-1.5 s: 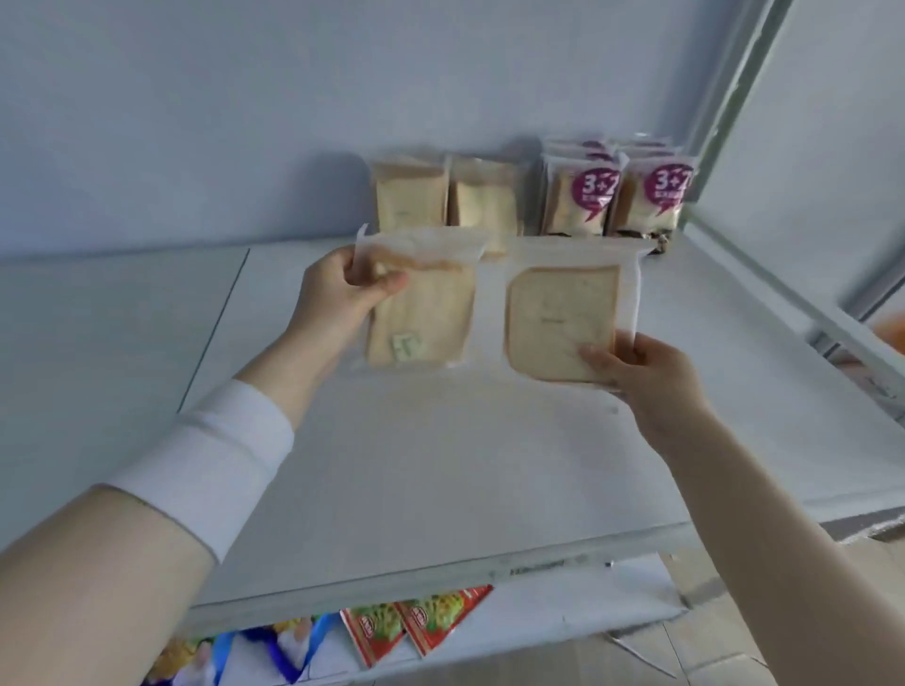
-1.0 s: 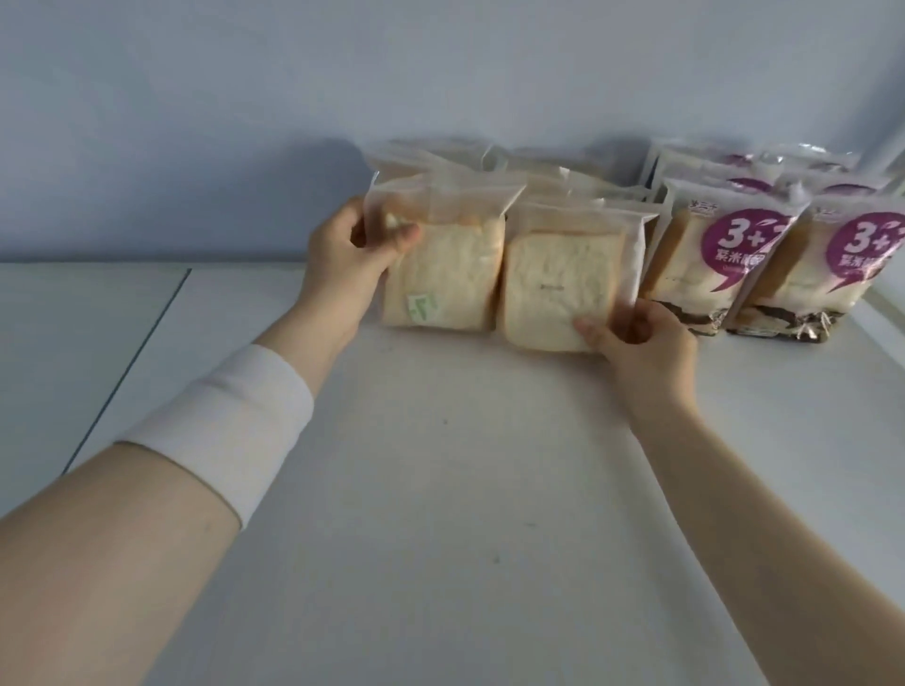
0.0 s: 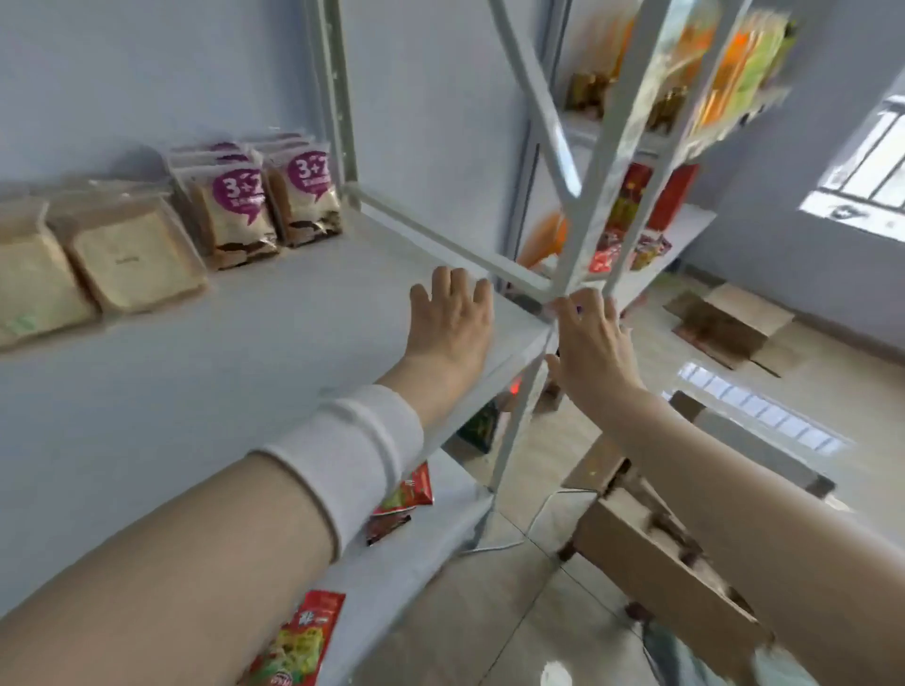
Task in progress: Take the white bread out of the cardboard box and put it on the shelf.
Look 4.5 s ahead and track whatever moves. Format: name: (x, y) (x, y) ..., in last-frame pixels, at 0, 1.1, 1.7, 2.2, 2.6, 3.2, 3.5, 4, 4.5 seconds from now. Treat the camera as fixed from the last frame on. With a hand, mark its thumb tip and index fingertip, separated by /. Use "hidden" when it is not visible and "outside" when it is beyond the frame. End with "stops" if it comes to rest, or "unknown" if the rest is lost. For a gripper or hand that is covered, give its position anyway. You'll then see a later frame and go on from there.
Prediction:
white bread pack: hidden (667, 481) (670, 477) (691, 444) (430, 380) (38, 307) (40, 296) (13, 293) (13, 293)
white bread pack: hidden (693, 513) (714, 525) (758, 513) (589, 407) (166, 271) (159, 263) stops
left hand: (466, 330)/(476, 291) (670, 477)/(648, 455) (667, 468)/(657, 459) (672, 428)/(665, 421) (386, 358)/(374, 361) outside (1, 279)/outside (200, 336)/(191, 290) (684, 450)/(689, 431)
right hand: (550, 346)/(555, 299) (695, 526)/(710, 534) (709, 533)/(722, 550) (758, 534)/(768, 536) (598, 438)/(602, 427) (190, 300)/(216, 281) (186, 289)/(210, 269) (313, 342)/(320, 283) (826, 534)/(815, 486)

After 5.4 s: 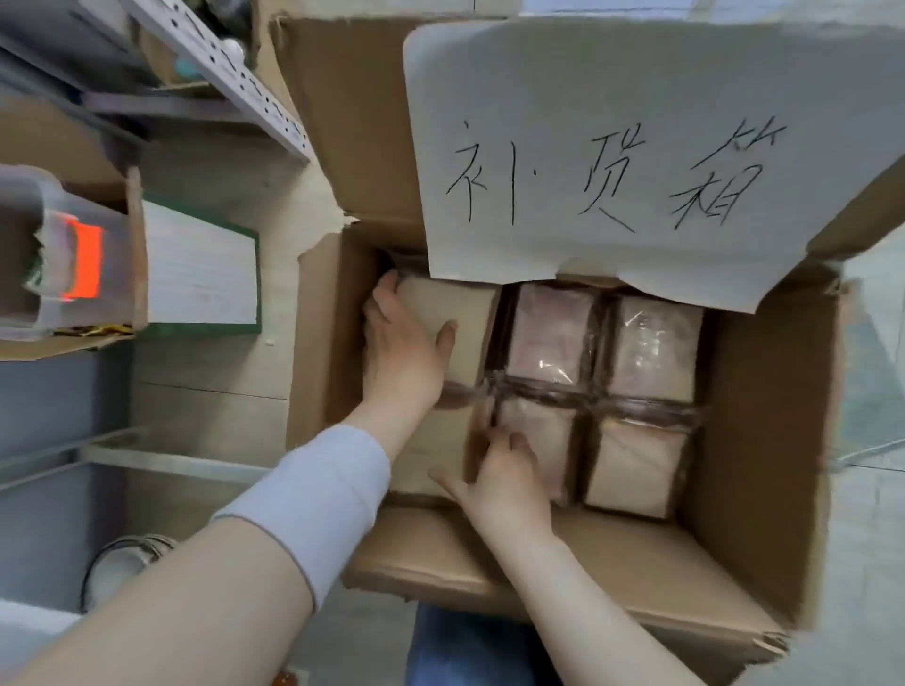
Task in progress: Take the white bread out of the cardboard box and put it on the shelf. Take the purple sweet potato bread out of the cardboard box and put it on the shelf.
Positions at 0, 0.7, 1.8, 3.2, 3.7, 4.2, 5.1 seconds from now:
white bread pack: (450, 325) (381, 421) hidden hidden hidden hidden hidden
white bread pack: (431, 453) (629, 536) hidden hidden hidden hidden hidden
purple sweet potato bread pack: (550, 335) (550, 335) (550, 335) (550, 335) (550, 335) (550, 335) (580, 341)
purple sweet potato bread pack: (655, 349) (655, 349) (655, 349) (655, 349) (655, 349) (655, 349) (697, 370)
left hand: (450, 319)/(389, 272) (367, 430)/(314, 406) unknown
right hand: (435, 465)/(494, 425) (632, 586)/(660, 532) unknown

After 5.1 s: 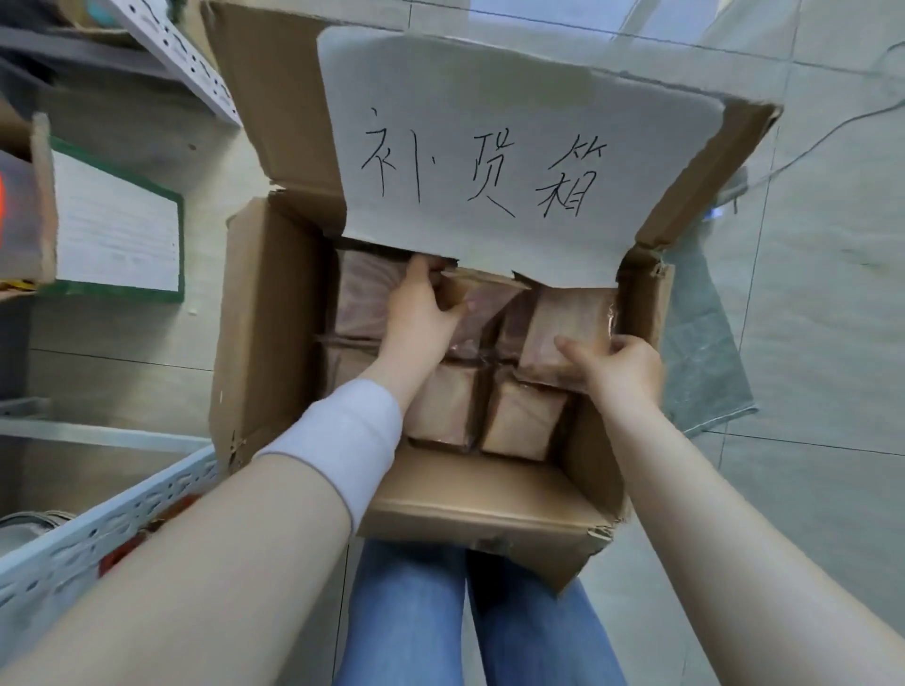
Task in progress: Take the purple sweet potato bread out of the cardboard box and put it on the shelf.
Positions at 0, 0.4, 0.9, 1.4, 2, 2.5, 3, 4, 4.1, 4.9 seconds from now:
purple sweet potato bread pack: (478, 308) (348, 616) hidden hidden hidden hidden hidden hidden hidden hidden
purple sweet potato bread pack: (566, 334) (561, 576) hidden hidden hidden hidden hidden hidden hidden hidden
purple sweet potato bread pack: (443, 403) (443, 403) (443, 403) (443, 403) (443, 403) (443, 403) (443, 403) (443, 403) (443, 403) (457, 390)
purple sweet potato bread pack: (525, 419) (525, 419) (525, 419) (525, 419) (525, 419) (525, 419) (525, 419) (525, 419) (525, 419) (553, 412)
left hand: (470, 299)/(442, 266) (312, 651)/(254, 601) unknown
right hand: (556, 329)/(589, 338) (546, 626)/(576, 560) unknown

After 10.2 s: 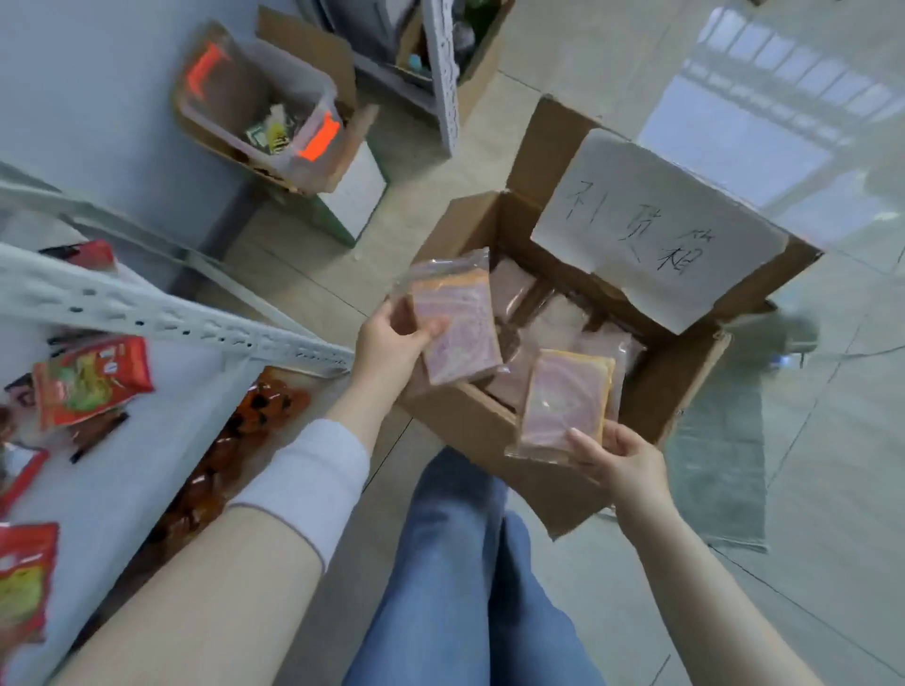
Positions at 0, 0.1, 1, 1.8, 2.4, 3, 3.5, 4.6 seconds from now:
purple sweet potato bread pack: (455, 322) (379, 365) hidden hidden hidden hidden hidden hidden
purple sweet potato bread pack: (564, 402) (527, 416) hidden hidden hidden hidden hidden hidden
purple sweet potato bread pack: (612, 347) (612, 347) (612, 347) (612, 347) (612, 347) (612, 347) (612, 347) (633, 356)
left hand: (447, 318)/(430, 302) (362, 355)/(341, 343) unknown
right hand: (563, 431)/(571, 428) (532, 452)/(539, 452) unknown

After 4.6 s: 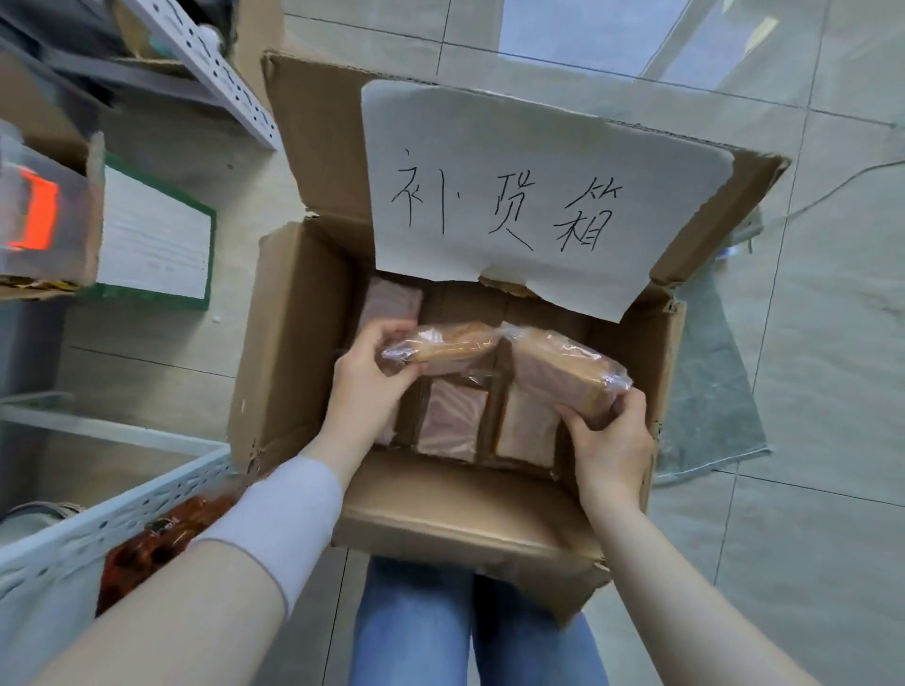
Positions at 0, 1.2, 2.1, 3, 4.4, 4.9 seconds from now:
purple sweet potato bread pack: (452, 419) (452, 419) (452, 419) (452, 419) (477, 422) outside
purple sweet potato bread pack: (527, 427) (527, 427) (527, 427) (527, 427) (545, 422) (531, 545)

